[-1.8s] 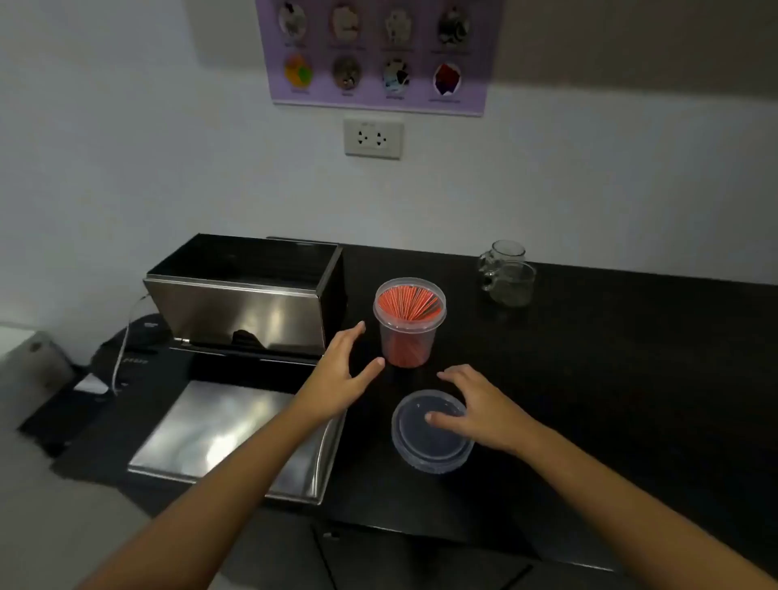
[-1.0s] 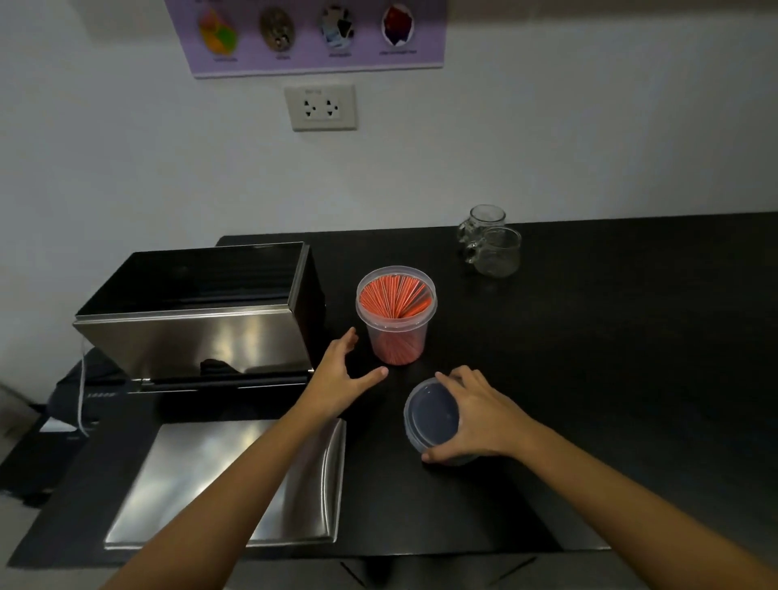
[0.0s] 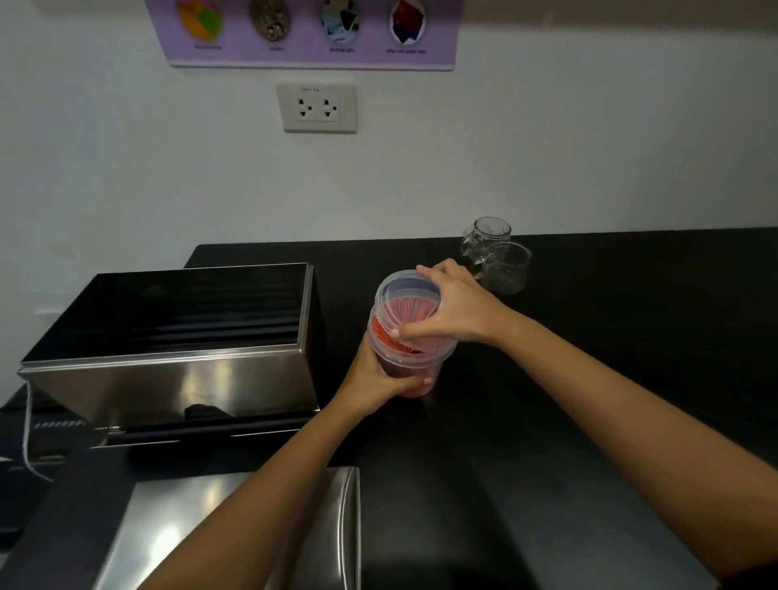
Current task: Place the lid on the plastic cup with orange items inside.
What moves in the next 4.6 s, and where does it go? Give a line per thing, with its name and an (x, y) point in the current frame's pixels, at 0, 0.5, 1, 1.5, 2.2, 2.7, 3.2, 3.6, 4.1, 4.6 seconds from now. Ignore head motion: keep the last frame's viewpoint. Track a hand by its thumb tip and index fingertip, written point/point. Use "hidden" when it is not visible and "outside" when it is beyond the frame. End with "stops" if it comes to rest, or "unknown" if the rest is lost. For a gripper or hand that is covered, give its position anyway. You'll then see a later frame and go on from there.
clear round plastic lid: (413, 309) (409, 321) (409, 325) stops
left hand: (427, 384)/(398, 315) (426, 383)/(397, 322) (424, 383)/(389, 324) (427, 385)/(391, 326) (426, 386)/(391, 327) (426, 385)/(397, 327) (426, 383)/(396, 329) (426, 388)/(402, 328) (426, 398)/(388, 341) (405, 457)/(391, 428)
right hand: (390, 334)/(414, 263) (387, 351)/(398, 274) (389, 357)/(393, 281) (380, 355)/(401, 285) (396, 362)/(401, 287) (403, 366)/(400, 283) (396, 362)/(405, 293) (396, 366)/(404, 289) (400, 367)/(417, 278) (433, 386)/(426, 333)

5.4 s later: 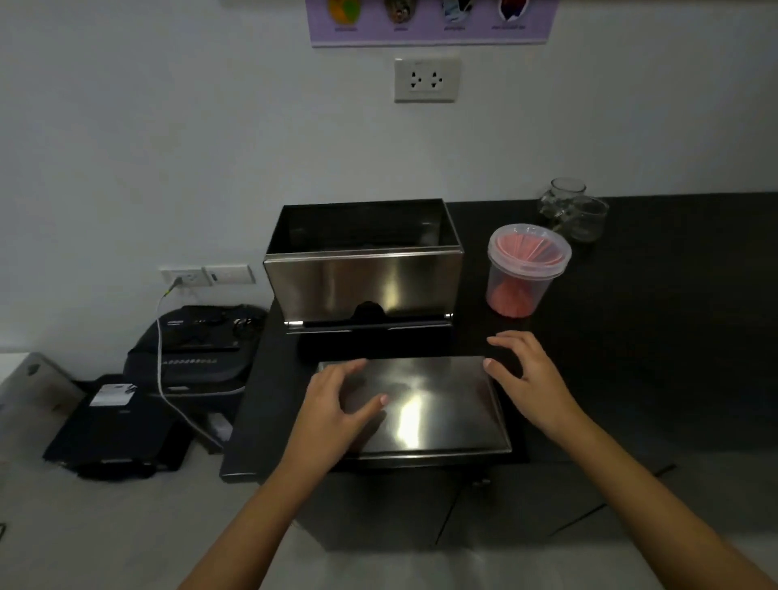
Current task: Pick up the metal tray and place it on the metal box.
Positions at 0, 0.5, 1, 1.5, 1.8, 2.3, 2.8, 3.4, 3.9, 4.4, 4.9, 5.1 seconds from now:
shiny rectangular metal tray: (416, 406) (416, 406) (406, 407) (404, 401) (407, 400) (403, 396) (405, 380) (382, 281) (346, 216) (343, 212) (354, 211) (357, 214)
left hand: (386, 398)/(370, 358) (349, 400)/(300, 374) (352, 403)/(316, 379) (348, 400)/(312, 378) (348, 397)/(312, 379) (342, 400)/(303, 380) (328, 393)/(310, 372) (282, 292)/(269, 275) (260, 221)/(255, 217) (273, 213)/(273, 219) (294, 205)/(293, 223) (295, 205)/(291, 227)
right hand: (484, 359)/(483, 337) (486, 383)/(503, 365) (462, 385)/(487, 374) (460, 380)/(473, 377) (458, 379)/(478, 374) (457, 372)/(470, 357) (467, 349)/(479, 328) (457, 244)/(458, 229) (414, 185)/(417, 182) (401, 179)/(413, 183) (417, 179)/(433, 183) (425, 184)/(442, 186)

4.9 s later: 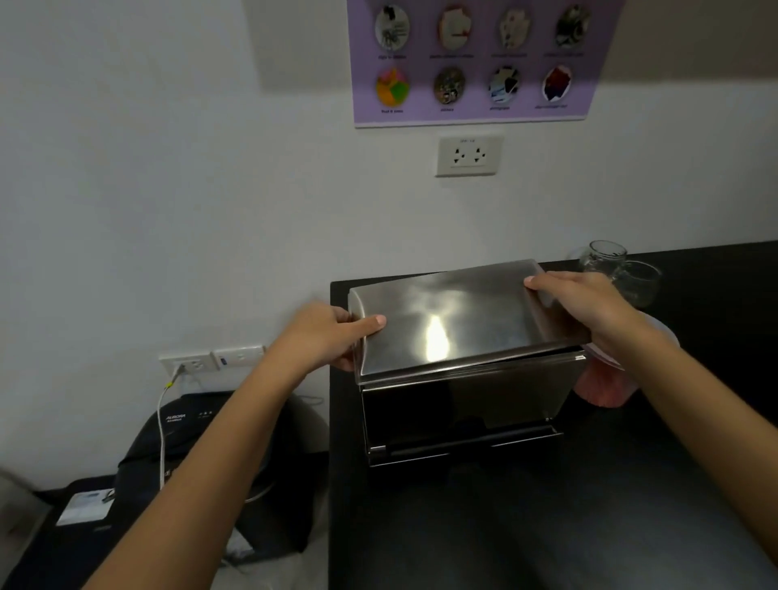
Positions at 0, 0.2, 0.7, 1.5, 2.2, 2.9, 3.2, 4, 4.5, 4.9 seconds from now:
shiny rectangular metal tray: (459, 320) (459, 321) (460, 330) (460, 331) (458, 329) (451, 332) (452, 334) (455, 337) (453, 336) (444, 335)
left hand: (385, 315)/(374, 331) (386, 316)/(372, 335) (389, 314)/(370, 335) (355, 352)/(364, 342) (353, 386)/(363, 363) (351, 311)/(362, 316) (350, 311)/(360, 317) (346, 312)/(354, 307) (365, 322)/(356, 315) (378, 347)/(363, 322)
right hand: (523, 278)/(526, 276) (528, 281)/(533, 277) (523, 293)/(533, 286) (555, 301)/(539, 306) (584, 351)/(560, 334) (534, 285)/(522, 288) (531, 287)/(520, 290) (538, 289)/(523, 288) (557, 313)/(543, 308) (585, 325)/(567, 312)

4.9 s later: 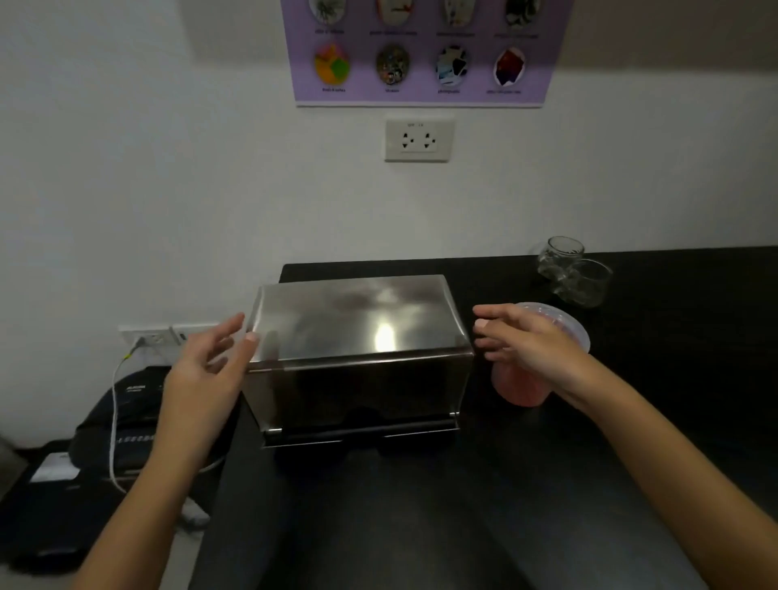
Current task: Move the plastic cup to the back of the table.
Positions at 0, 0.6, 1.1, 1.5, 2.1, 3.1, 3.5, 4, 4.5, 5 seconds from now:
clear round plastic lid: (553, 326) (553, 326) (553, 326) (561, 328) (559, 290) (513, 241) (506, 232) stops
clear plastic cup with orange items: (532, 362) (532, 362) (532, 362) (540, 356) (543, 318) (506, 264) (501, 255) (500, 248) stops
left hand: (250, 330)/(244, 305) (544, 411)/(540, 365) (537, 393)/(492, 348) (554, 382)/(511, 344) (546, 336)/(522, 308) (512, 272)/(486, 256) (502, 262)/(481, 249) (502, 252)/(482, 244) (502, 249)/(479, 239) (518, 273)/(499, 259)
right hand: (475, 322)/(466, 307) (630, 345)/(621, 319) (581, 397)/(572, 361) (555, 393)/(546, 334) (552, 349)/(552, 306) (509, 289)/(510, 258) (500, 280)/(506, 259) (497, 274)/(505, 258) (497, 271)/(506, 260) (524, 294)/(528, 280)

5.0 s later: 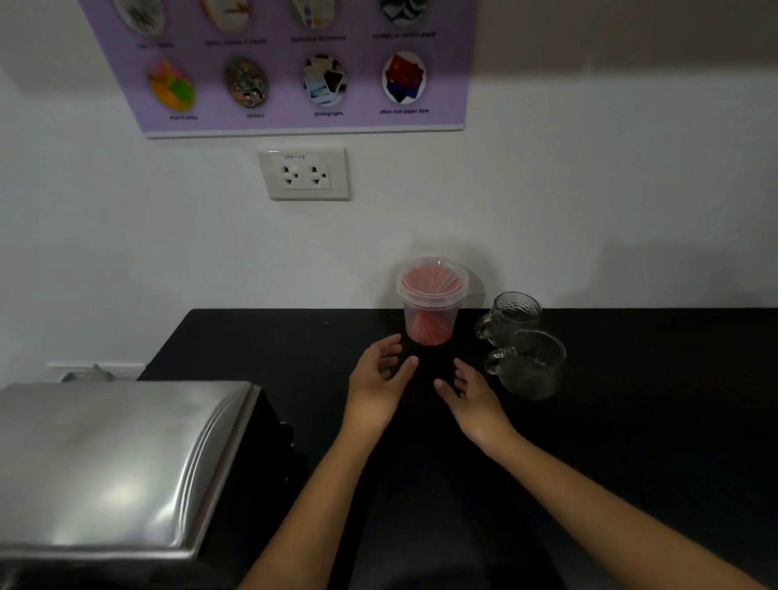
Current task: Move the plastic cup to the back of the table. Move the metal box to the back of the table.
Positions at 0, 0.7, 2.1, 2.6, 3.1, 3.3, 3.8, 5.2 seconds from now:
shiny rectangular metal tray: (103, 465) (103, 465) (125, 436) (145, 425) (209, 368) (238, 345) (271, 305) (287, 269)
stainless steel dispenser box: (152, 562) (152, 562) (102, 538) (129, 518) (200, 444) (234, 414) (268, 363) (287, 321)
left hand: (414, 356)/(399, 333) (392, 577)/(394, 541) outside/(2, 471) (12, 565)/(41, 524) (89, 479)/(139, 443) (147, 436)/(182, 405) (199, 381)/(222, 358) (232, 333)/(241, 316)
right hand: (434, 379)/(454, 354) (466, 477)/(486, 434) (164, 580)/(254, 481) (206, 550)/(252, 473) (275, 465)/(312, 404) (299, 430)/(336, 378) (325, 376)/(358, 339) (338, 333)/(360, 309)

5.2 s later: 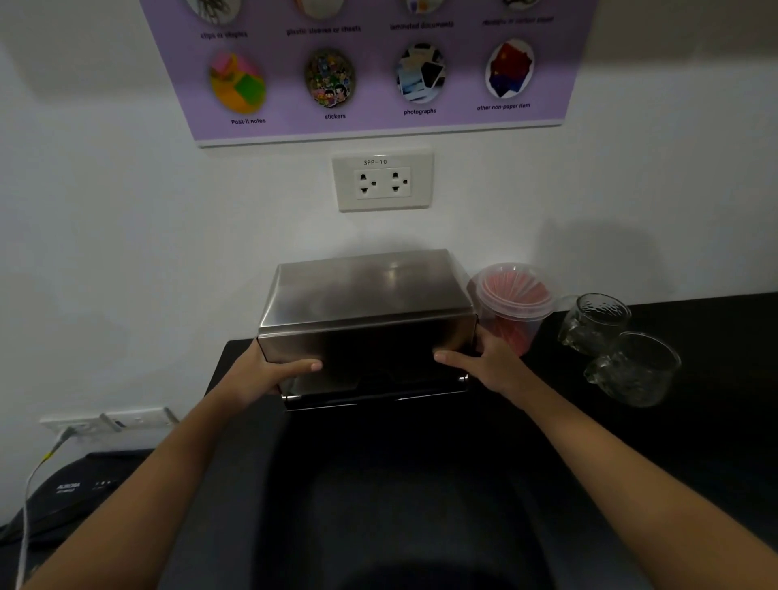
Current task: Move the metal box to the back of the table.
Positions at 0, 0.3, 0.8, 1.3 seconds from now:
left hand: (324, 371)/(315, 347) (321, 367)/(311, 343) (318, 367)/(311, 341) (321, 391)/(285, 360)
right hand: (434, 356)/(444, 326) (434, 355)/(445, 323) (434, 356)/(444, 324) (457, 378)/(477, 352)

